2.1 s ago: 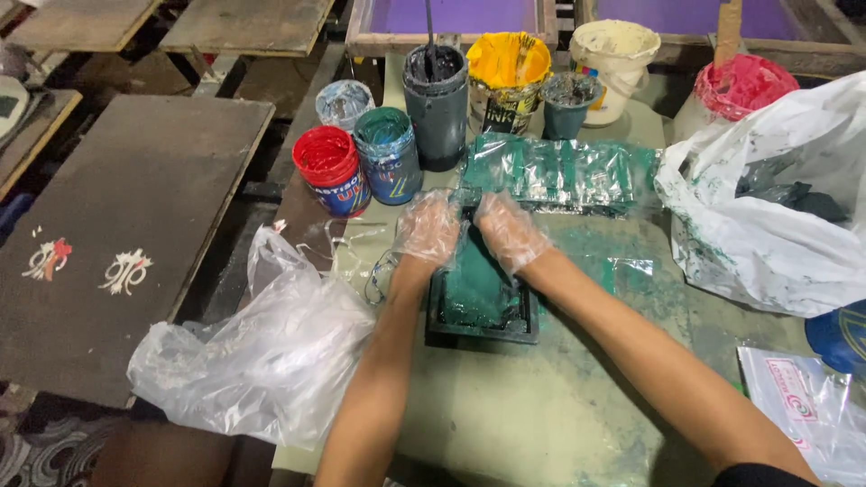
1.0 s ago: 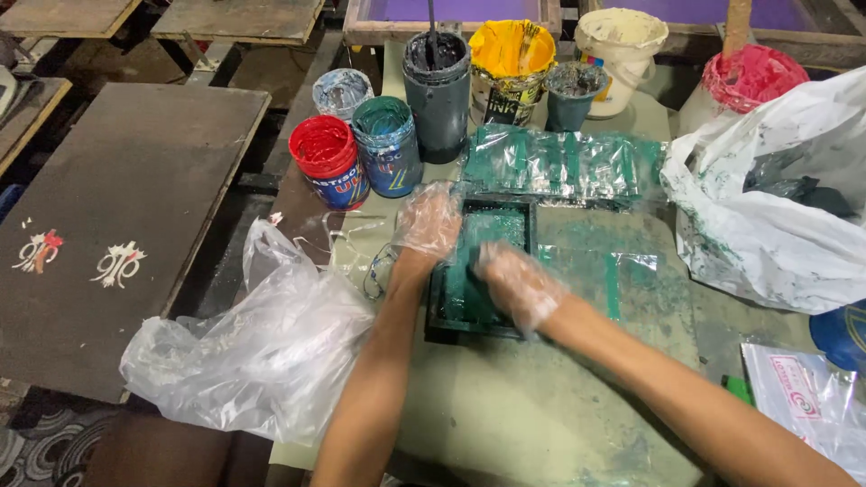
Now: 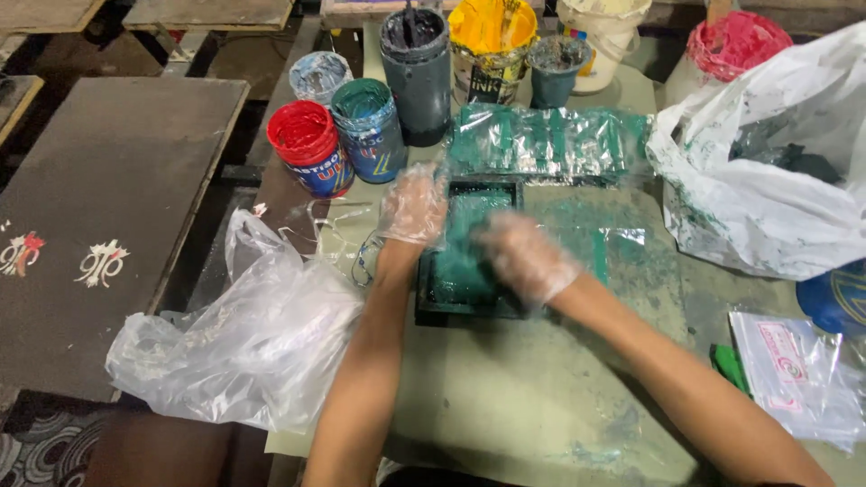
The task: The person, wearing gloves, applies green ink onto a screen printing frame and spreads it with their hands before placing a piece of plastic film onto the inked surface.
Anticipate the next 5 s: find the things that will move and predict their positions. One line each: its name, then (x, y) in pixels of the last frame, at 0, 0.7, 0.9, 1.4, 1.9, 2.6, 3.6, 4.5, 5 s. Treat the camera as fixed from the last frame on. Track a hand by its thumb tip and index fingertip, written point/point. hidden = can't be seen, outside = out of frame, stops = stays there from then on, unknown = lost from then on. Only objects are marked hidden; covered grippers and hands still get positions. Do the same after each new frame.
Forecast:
small black screen printing frame with green ink: (468, 249) (475, 245) (474, 243) (431, 212) (414, 205) (427, 211) (432, 208) (432, 208) (440, 212)
clear plastic film with green stripes: (590, 252) (590, 252) (590, 252) (590, 252) (590, 252) (590, 252) (588, 246) (601, 234) (605, 230)
left hand: (445, 177)/(433, 167) (437, 203)/(417, 205) (433, 201)/(416, 206) (393, 172)/(384, 168) (379, 169)/(370, 186) (386, 173)/(370, 198) (386, 172)/(370, 196) (385, 172)/(364, 201) (394, 174)/(373, 201)
right hand: (489, 242)/(478, 233) (583, 231)/(574, 216) (582, 239)/(567, 224) (592, 244)/(577, 215) (666, 216)/(650, 214) (670, 230)/(682, 236) (684, 226)/(682, 234) (721, 225)/(727, 235) (726, 226)/(713, 225)

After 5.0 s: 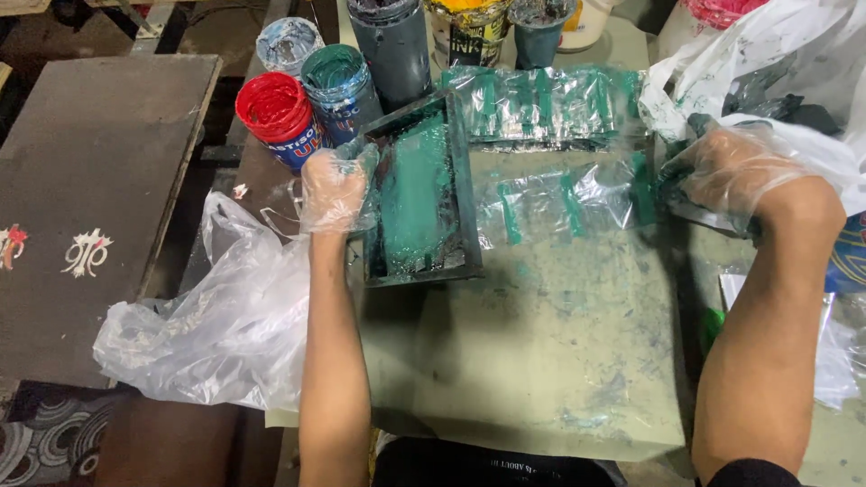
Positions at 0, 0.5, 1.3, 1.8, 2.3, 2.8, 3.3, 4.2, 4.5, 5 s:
small black screen printing frame with green ink: (418, 189) (443, 176) (479, 209) (476, 213) (476, 219) stops
left hand: (367, 153)/(348, 181) (389, 132)/(381, 140) (420, 169)/(407, 179) (419, 178)/(406, 188) (418, 184)/(405, 193) (426, 189)/(407, 196) (409, 178)/(392, 191) (432, 160)/(423, 169) (432, 156)/(422, 169) (433, 163)/(423, 170)
right hand: (709, 191)/(697, 189) (716, 73)/(692, 83) (522, 164)/(520, 148) (515, 169)/(510, 157) (509, 185)/(508, 174) (499, 190)/(495, 181) (504, 187)/(500, 177) (488, 215)/(485, 204) (515, 252)/(512, 241) (469, 202)/(466, 191)

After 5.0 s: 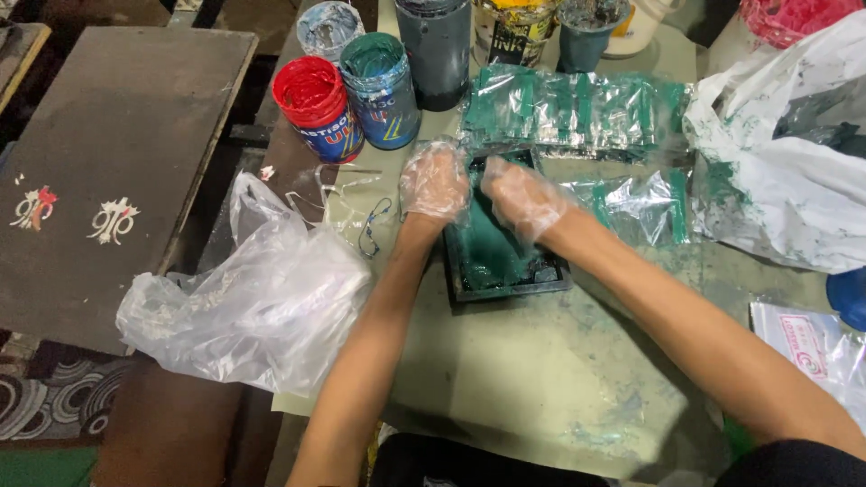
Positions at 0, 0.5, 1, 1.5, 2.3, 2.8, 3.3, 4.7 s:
small black screen printing frame with green ink: (502, 225) (493, 227) (495, 228) (498, 225) (500, 225) (493, 228) (490, 229) (555, 332)
left hand: (464, 160)/(452, 166) (463, 154)/(454, 163) (460, 155)/(455, 157) (462, 152)/(454, 158) (461, 153)/(453, 163) (460, 156)/(452, 167) (464, 164)/(451, 166) (606, 270)/(604, 263)
right hand: (494, 202)/(492, 191) (508, 232)/(505, 220) (512, 238)/(510, 226) (491, 197)/(488, 185) (496, 204)/(492, 191) (518, 238)/(514, 223) (526, 235)/(521, 219) (562, 198)/(564, 178)

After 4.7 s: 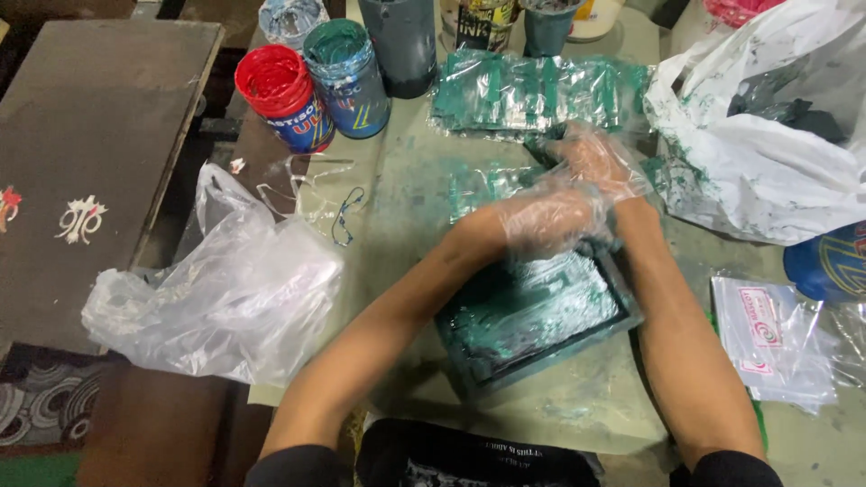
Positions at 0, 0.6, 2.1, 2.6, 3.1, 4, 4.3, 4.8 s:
small black screen printing frame with green ink: (534, 311) (517, 332) stops
clear plastic film with green stripes: (501, 187) (534, 193) (552, 94) (548, 89) (521, 94) stops
left hand: (582, 248)/(580, 242) (537, 126)/(529, 122) (499, 50)/(489, 54) (462, 42)/(479, 49) (499, 81)/(513, 49) (521, 102)/(512, 76) (512, 87)/(507, 66) (570, 74)/(552, 69)
right hand: (539, 180)/(541, 160) (558, 165)/(558, 151) (628, 62)/(652, 64) (666, 42)/(685, 40) (573, 86)/(575, 58) (579, 96)/(588, 65) (610, 67)/(620, 61) (798, 11)/outside

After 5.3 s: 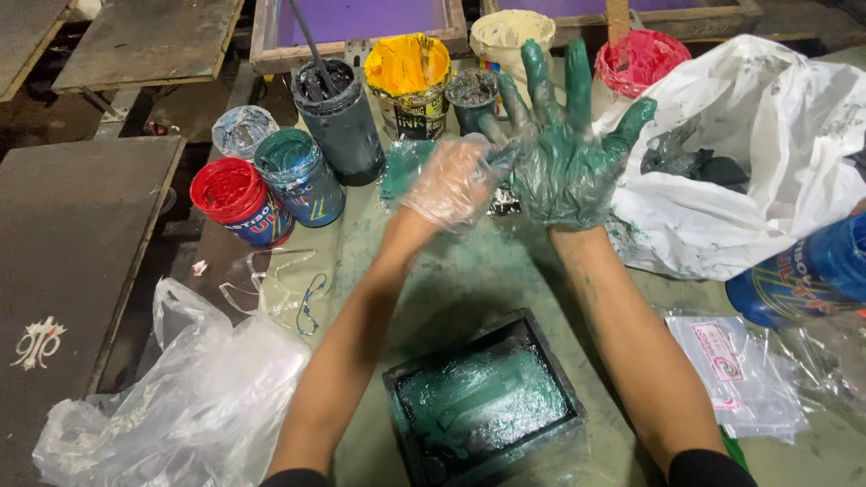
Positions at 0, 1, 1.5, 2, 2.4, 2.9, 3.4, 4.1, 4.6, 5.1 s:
small clear plastic bag with pink logo: (728, 368) (728, 368) (728, 368) (728, 368) (734, 401) (717, 371) (678, 329) (486, 224) (477, 220) (475, 207)
left hand: (498, 174)/(497, 166) (477, 157)/(491, 133) (644, 182)/(641, 179) (720, 238)/(734, 237) (685, 343)/(670, 334) (669, 329)/(665, 314) (659, 282)/(665, 271) (439, 175)/(450, 184) (446, 169)/(457, 160) (434, 146)/(448, 141)
right hand: (620, 120)/(563, 78) (563, 125)/(552, 158) (650, 170)/(656, 156) (721, 195)/(734, 227) (712, 255)/(711, 253) (719, 268)/(710, 264) (691, 277)/(686, 270) (518, 176)/(543, 164) (522, 176)/(526, 178) (501, 158)/(495, 155)

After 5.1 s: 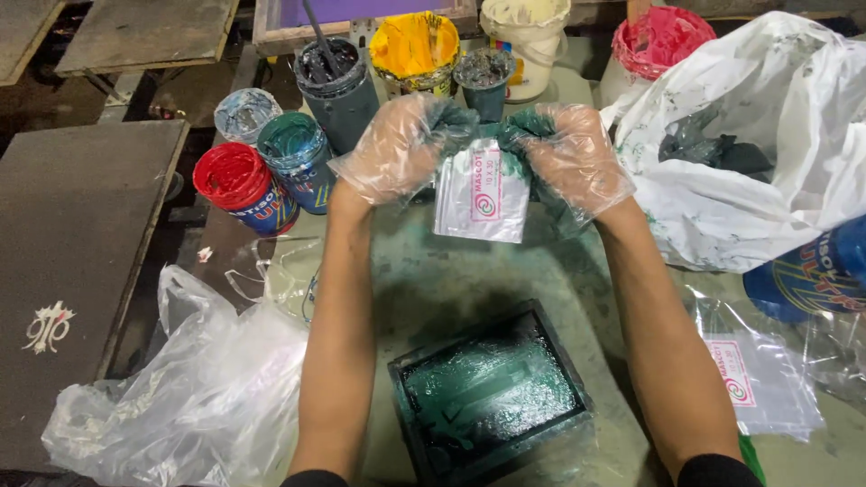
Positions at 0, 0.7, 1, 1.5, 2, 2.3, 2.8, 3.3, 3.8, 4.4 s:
small clear plastic bag with pink logo: (482, 189) (491, 181) (501, 191) (506, 186) (489, 164) (503, 173) (484, 199) (477, 146) (526, 116) (512, 142)
left hand: (440, 126)/(455, 121) (450, 145)/(460, 125) (469, 131)/(477, 101) (460, 134)/(473, 99) (455, 94)/(468, 76) (491, 135)/(499, 118) (458, 119)/(457, 126) (450, 98)/(451, 93) (481, 107)/(479, 104) (480, 130)/(496, 92)
right hand: (509, 139)/(504, 136) (525, 119)/(511, 114) (526, 125)/(518, 125) (544, 123)/(539, 104) (519, 139)/(511, 117) (538, 123)/(531, 117) (514, 158)/(510, 134) (507, 156)/(490, 142) (533, 116)/(537, 82) (531, 108)/(530, 102)

